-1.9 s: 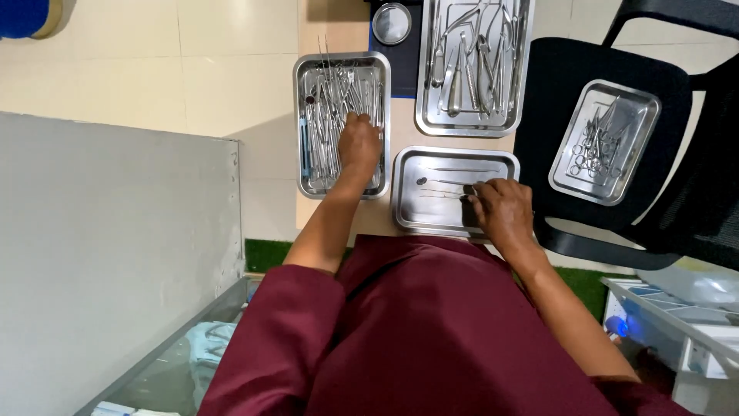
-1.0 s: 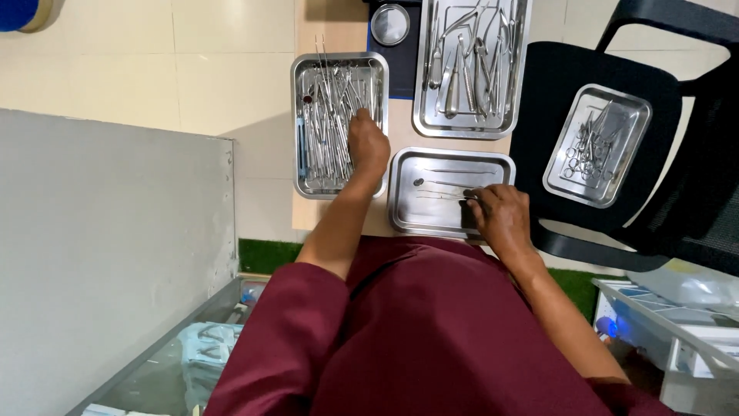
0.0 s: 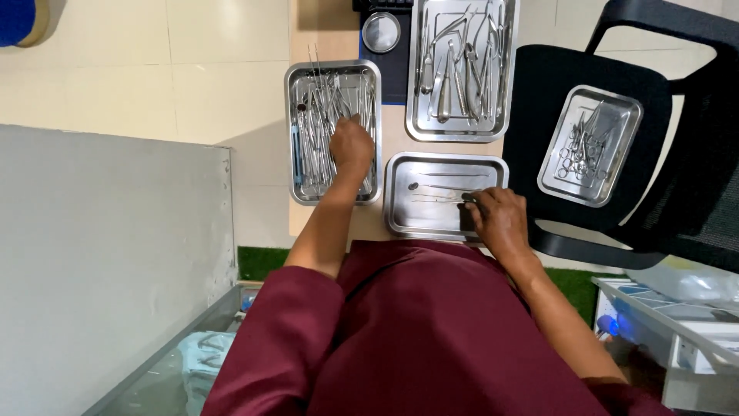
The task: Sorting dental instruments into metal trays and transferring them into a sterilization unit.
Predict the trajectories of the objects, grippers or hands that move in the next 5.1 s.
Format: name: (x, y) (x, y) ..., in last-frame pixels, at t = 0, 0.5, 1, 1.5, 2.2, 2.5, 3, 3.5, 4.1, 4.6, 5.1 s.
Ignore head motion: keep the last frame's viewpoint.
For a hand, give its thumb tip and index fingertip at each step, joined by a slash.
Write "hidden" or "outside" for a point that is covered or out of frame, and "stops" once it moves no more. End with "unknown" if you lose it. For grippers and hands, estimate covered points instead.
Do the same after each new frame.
thin steel dental probe: hidden hidden hidden (405, 178) (434, 206) (431, 211) stops
left hand: (355, 127)/(357, 122) (361, 126)/(363, 124) (343, 122)/(342, 120) (406, 184)/(414, 175) (437, 216)/(441, 213) (431, 218)/(440, 212) (410, 194)/(416, 186) (405, 185)/(407, 179) (390, 200)/(377, 191) (390, 200)/(376, 195) (382, 190)/(372, 183)
right hand: (470, 206)/(473, 197) (472, 205)/(475, 197) (476, 201)/(479, 192) (470, 205)/(471, 198) (473, 203)/(472, 199) (475, 205)/(472, 199) (473, 204)/(473, 194) (477, 205)/(476, 197) (488, 203)/(503, 198) stops

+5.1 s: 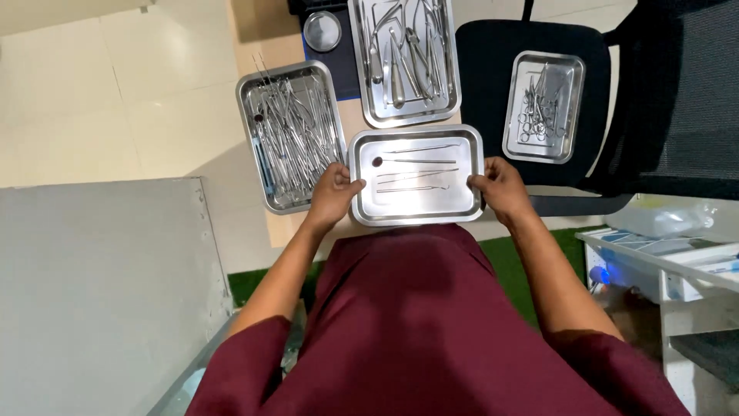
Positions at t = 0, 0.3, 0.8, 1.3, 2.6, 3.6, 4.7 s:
shallow steel tray: (416, 174) (397, 177) (394, 206) (431, 218) outside outside outside
left hand: (362, 181)/(351, 177) (330, 177)/(330, 169) (333, 195)/(331, 194) (359, 217)/(363, 179) (717, 254)/(726, 216) outside outside
right hand: (469, 178)/(477, 172) (458, 188)/(461, 181) (460, 215)/(462, 207) (498, 247)/(499, 233) outside outside outside

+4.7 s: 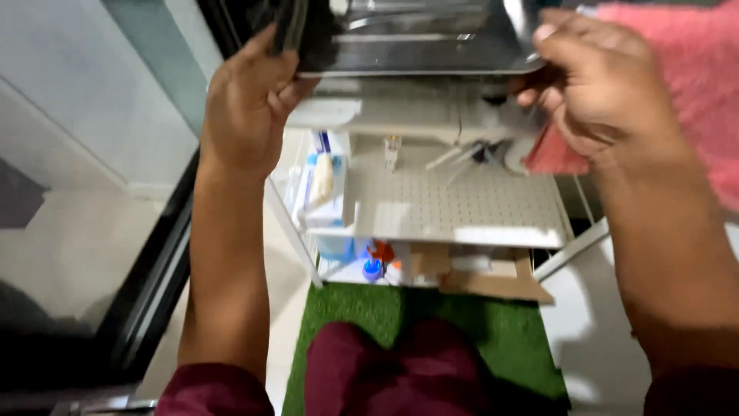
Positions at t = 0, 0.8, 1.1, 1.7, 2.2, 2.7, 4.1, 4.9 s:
shallow steel tray: (410, 29) (410, 35) (408, 33) (412, 21) (403, 32) outside outside hidden
left hand: (282, 57)/(292, 34) (351, 30)/(325, 35) (329, 37)/(320, 34) (331, 32)/(326, 30) (325, 14)/(316, 13) (370, 166)/(372, 152) outside outside
right hand: (548, 28)/(535, 26) (480, 33)/(486, 33) (472, 34)/(481, 34) (477, 33)/(491, 32) (468, 42)/(475, 43) (449, 125)/(449, 105) outside outside

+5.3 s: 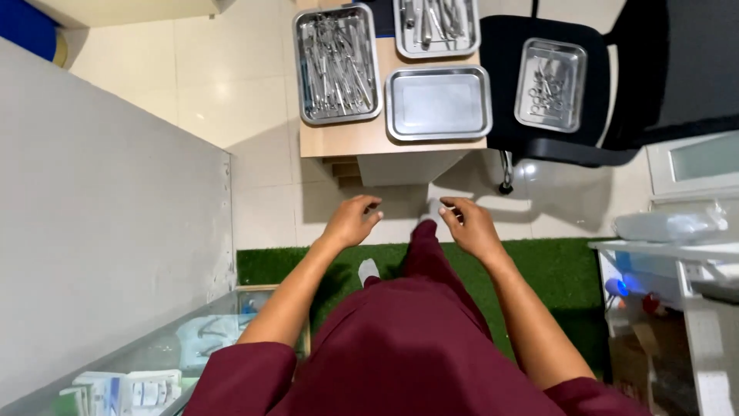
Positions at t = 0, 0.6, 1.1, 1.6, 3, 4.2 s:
left hand: (380, 215)/(378, 201) (375, 141)/(368, 134) (329, 118)/(327, 113) (325, 111)/(323, 108) (326, 103)/(322, 105) (328, 100)/(321, 97)
right hand: (442, 210)/(442, 199) (428, 134)/(426, 130) (406, 101)/(404, 97) (406, 96)/(406, 93) (417, 102)/(420, 99) (408, 107)/(410, 104)

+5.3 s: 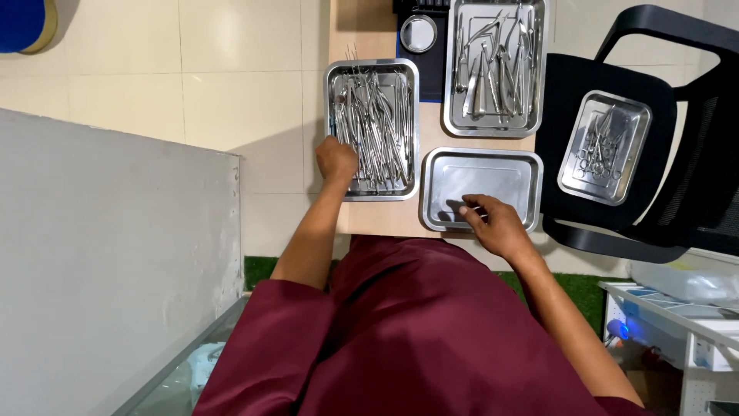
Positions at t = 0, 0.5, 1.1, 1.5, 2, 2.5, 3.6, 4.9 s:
left hand: (343, 145)/(340, 148) (348, 142)/(344, 145) (338, 144)/(336, 139) (342, 151)/(338, 141) (354, 155)/(348, 142) (364, 153)/(361, 142) (393, 157)/(392, 144) (338, 126)/(338, 131)
right hand: (462, 210)/(465, 199) (459, 208)/(462, 196) (460, 207)/(463, 196) (444, 195)/(445, 184) (419, 190)/(421, 178) (419, 190)/(419, 178) (419, 187)/(419, 175) (447, 197)/(450, 186)

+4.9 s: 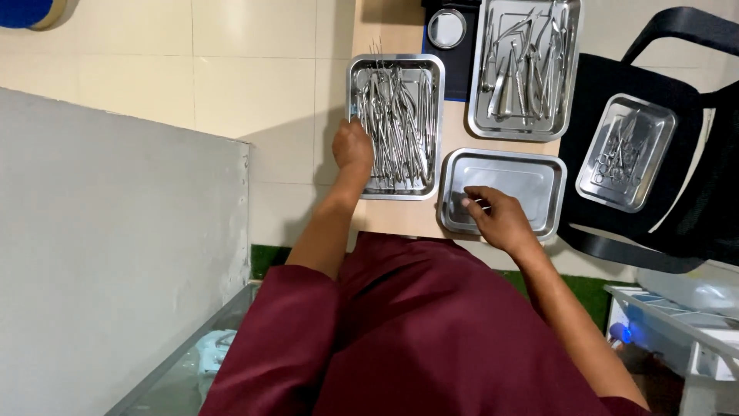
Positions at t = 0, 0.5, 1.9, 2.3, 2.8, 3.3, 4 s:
left hand: (354, 125)/(353, 129) (357, 124)/(356, 127) (447, 148)/(447, 134) (456, 146)/(450, 133) (453, 132)/(448, 118) (447, 124)/(441, 111) (443, 131)/(432, 119)

